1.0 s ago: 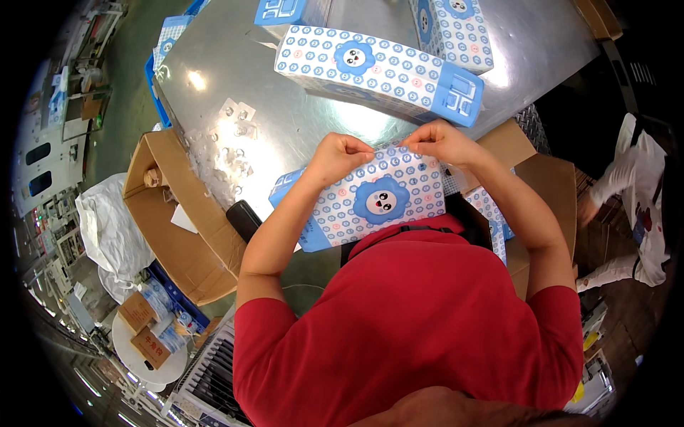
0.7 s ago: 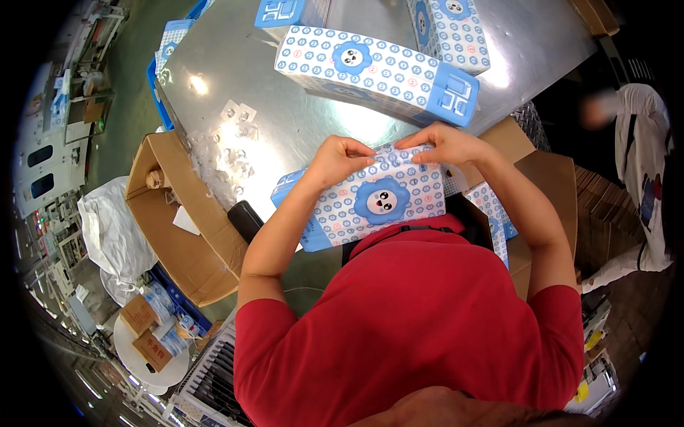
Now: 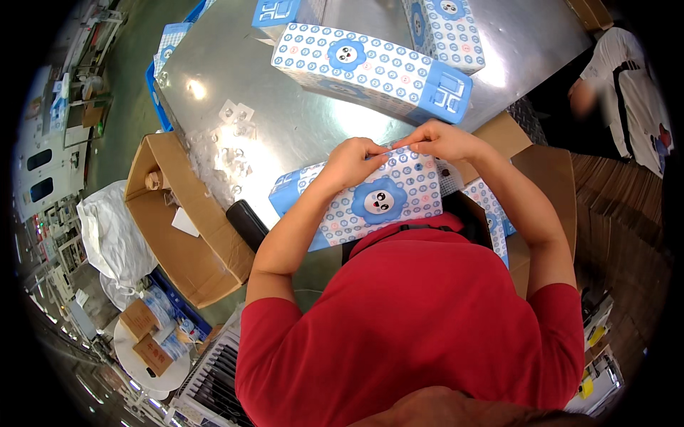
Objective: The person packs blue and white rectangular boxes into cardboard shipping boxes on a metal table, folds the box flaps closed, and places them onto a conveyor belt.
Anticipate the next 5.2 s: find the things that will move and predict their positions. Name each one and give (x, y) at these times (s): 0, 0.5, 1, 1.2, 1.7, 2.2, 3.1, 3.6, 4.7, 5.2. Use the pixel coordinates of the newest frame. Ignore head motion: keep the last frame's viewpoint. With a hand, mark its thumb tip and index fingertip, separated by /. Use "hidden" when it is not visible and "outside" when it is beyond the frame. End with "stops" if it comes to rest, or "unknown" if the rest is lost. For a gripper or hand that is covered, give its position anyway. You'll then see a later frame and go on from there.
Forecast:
blue and white panda box: (361, 199) (352, 172) (334, 167) (329, 177) (580, 316) (555, 338) (526, 195) (522, 223) hidden hidden
blue and white panda box: (370, 73) (370, 73) (370, 73) (370, 73) (463, 124) (522, 222) (495, 211) (499, 238) hidden hidden
brown cardboard shipping box: (523, 205) (523, 205) (523, 205) (523, 205) (523, 205) (523, 205) (523, 205) (506, 247) (522, 257) (557, 294)
left hand: (386, 161)/(385, 156) (378, 196)/(388, 189) (260, 102)/(270, 85) (271, 19)/outside (406, 112)/(470, 64) (501, 218)/(533, 213) (484, 168)/(501, 142) (481, 176)/(478, 160) (492, 212)/(508, 200) (538, 255)/(543, 233)
right hand: (413, 151)/(397, 149) (419, 110)/(398, 105) (339, 173)/(315, 188) (349, 189)/(308, 179) (566, 344)/(574, 321) (535, 366)/(544, 341) (529, 232)/(553, 219) (490, 274)/(519, 259) (516, 270)/(523, 280) (553, 287)/(559, 292)

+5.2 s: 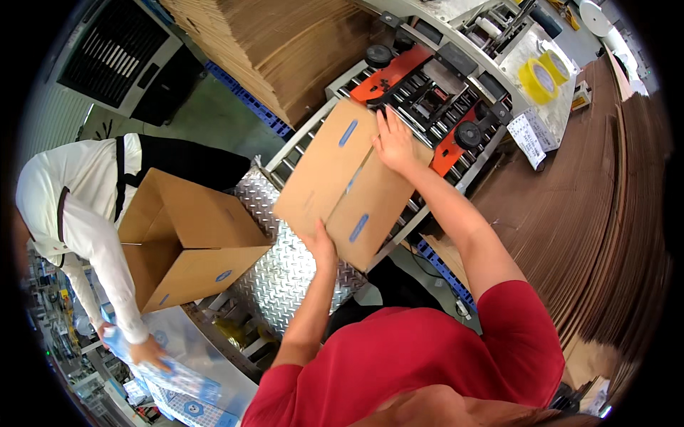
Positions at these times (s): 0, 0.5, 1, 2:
brown cardboard shipping box: (353, 181) (411, 107) (421, 142) hidden
left hand: (319, 218)/(294, 215) (381, 147)/(363, 135) (322, 320)/(319, 312) (272, 345)/(263, 332)
right hand: (372, 139)/(379, 115) (392, 190)/(390, 168) unknown

